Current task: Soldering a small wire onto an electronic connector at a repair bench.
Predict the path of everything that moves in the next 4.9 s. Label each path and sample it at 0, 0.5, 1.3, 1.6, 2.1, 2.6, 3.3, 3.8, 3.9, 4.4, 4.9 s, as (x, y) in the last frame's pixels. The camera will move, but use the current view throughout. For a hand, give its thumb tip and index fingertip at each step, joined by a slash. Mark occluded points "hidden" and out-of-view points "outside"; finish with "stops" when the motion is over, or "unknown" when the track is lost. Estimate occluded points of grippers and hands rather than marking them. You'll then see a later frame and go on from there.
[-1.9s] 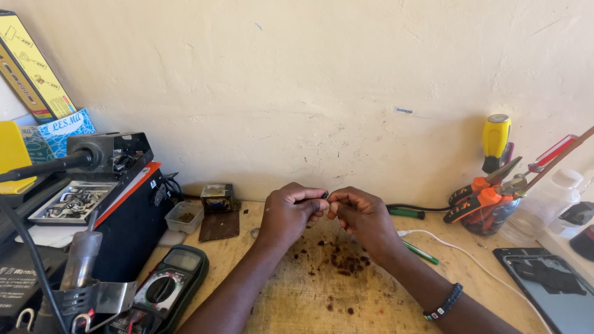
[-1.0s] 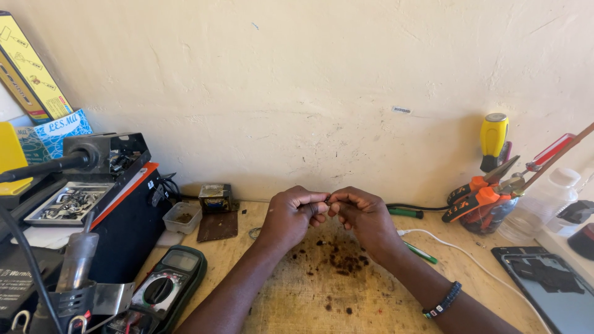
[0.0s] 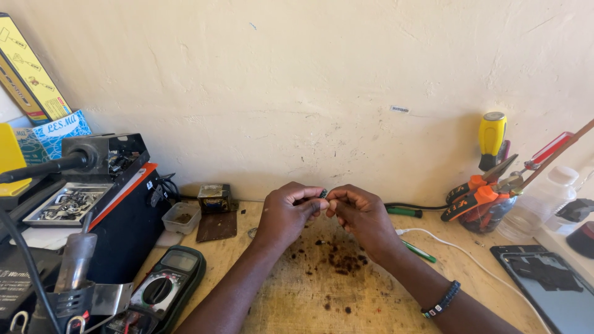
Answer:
right hand: (335, 201)/(325, 201) (335, 203)/(330, 203) (330, 202)/(326, 199) (333, 206)/(331, 203) (334, 204)/(332, 202) (333, 201)/(325, 198) (334, 201)/(325, 198) (345, 195)/(340, 184) (346, 194)/(338, 190) (337, 199)/(333, 198) (333, 200)/(331, 198)

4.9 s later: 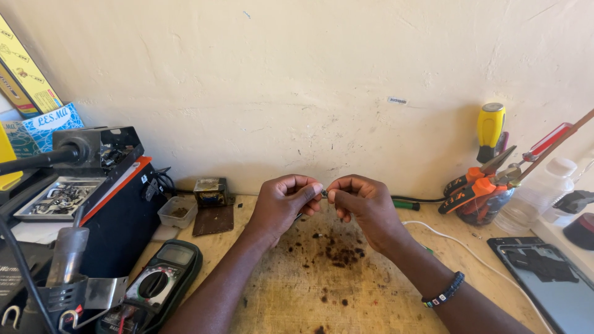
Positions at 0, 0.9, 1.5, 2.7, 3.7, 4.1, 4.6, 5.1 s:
left hand: (317, 187)/(318, 185) (320, 192)/(320, 184) (319, 194)/(319, 186) (317, 191)/(317, 180) (328, 202)/(325, 186) (325, 204)/(323, 189) (323, 204)/(324, 187) (315, 203)/(319, 183)

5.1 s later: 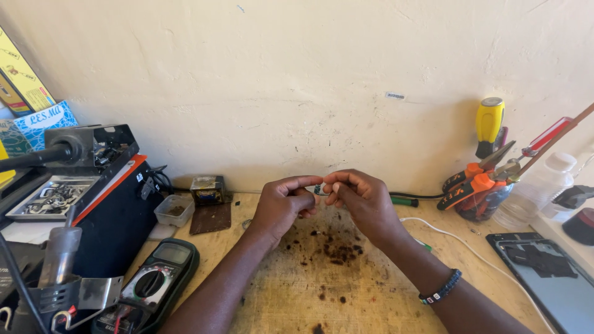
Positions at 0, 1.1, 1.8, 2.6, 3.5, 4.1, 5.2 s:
left hand: (314, 201)/(318, 181) (312, 200)/(313, 195) (314, 196)/(313, 194) (311, 198)/(312, 192) (311, 199)/(310, 181) (307, 185)/(316, 181) (311, 181)/(315, 182)
right hand: (336, 186)/(327, 180) (324, 194)/(320, 195) (324, 196)/(319, 197) (323, 196)/(318, 197) (325, 192)/(319, 193) (325, 188)/(316, 184) (327, 187)/(322, 188)

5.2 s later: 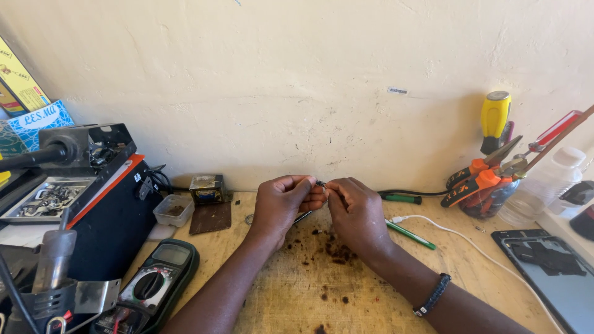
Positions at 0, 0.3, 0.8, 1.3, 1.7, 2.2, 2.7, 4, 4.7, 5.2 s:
left hand: (312, 180)/(317, 181) (314, 182)/(317, 181) (316, 186)/(320, 184) (321, 191)/(329, 185) (320, 191)/(324, 178) (318, 187)/(322, 182) (318, 189)/(323, 186) (315, 194)/(321, 185) stops
right hand: (329, 186)/(324, 187) (330, 185)/(324, 187) (333, 187)/(324, 191) (333, 195)/(328, 199) (335, 191)/(327, 191) (335, 195)/(322, 191) (332, 192)/(322, 192) (331, 193)/(319, 194) (333, 198)/(321, 200) (333, 197)/(322, 199)

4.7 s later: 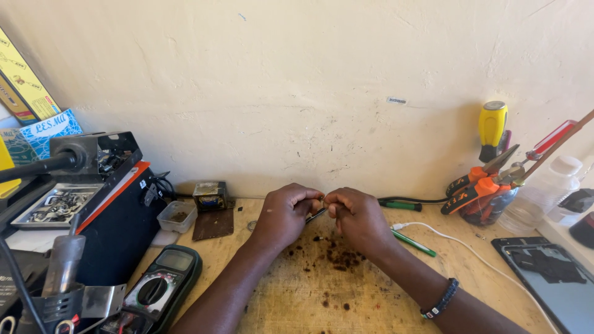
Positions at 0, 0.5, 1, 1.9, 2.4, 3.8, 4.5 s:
small electronic connector with thin wires: (322, 199) (323, 200) (324, 198) (317, 187) stops
left hand: (316, 200)/(322, 193) (316, 200)/(322, 195) (322, 202)/(325, 192) (312, 191)/(315, 182) (316, 190)/(316, 175) (317, 193)/(317, 177) (316, 193)/(315, 179)

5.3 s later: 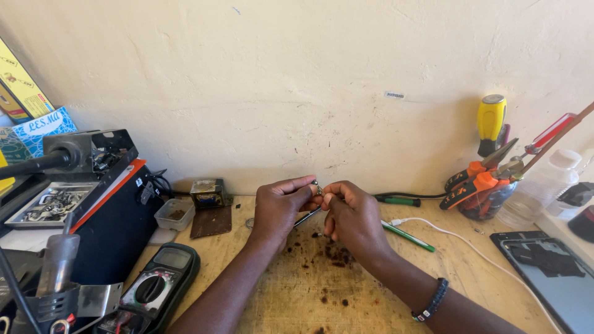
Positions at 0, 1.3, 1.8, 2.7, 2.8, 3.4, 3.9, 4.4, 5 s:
small electronic connector with thin wires: (316, 184) (322, 184) (317, 182) (325, 186) stops
left hand: (314, 190)/(312, 176) (322, 189)/(318, 176) (315, 186)/(312, 174) (326, 191)/(321, 180) stops
right hand: (330, 196)/(320, 196) (340, 187)/(328, 190) (334, 191)/(324, 190) (341, 185)/(332, 190) (345, 185)/(337, 187) (334, 183)/(329, 187) (334, 183)/(324, 188) stops

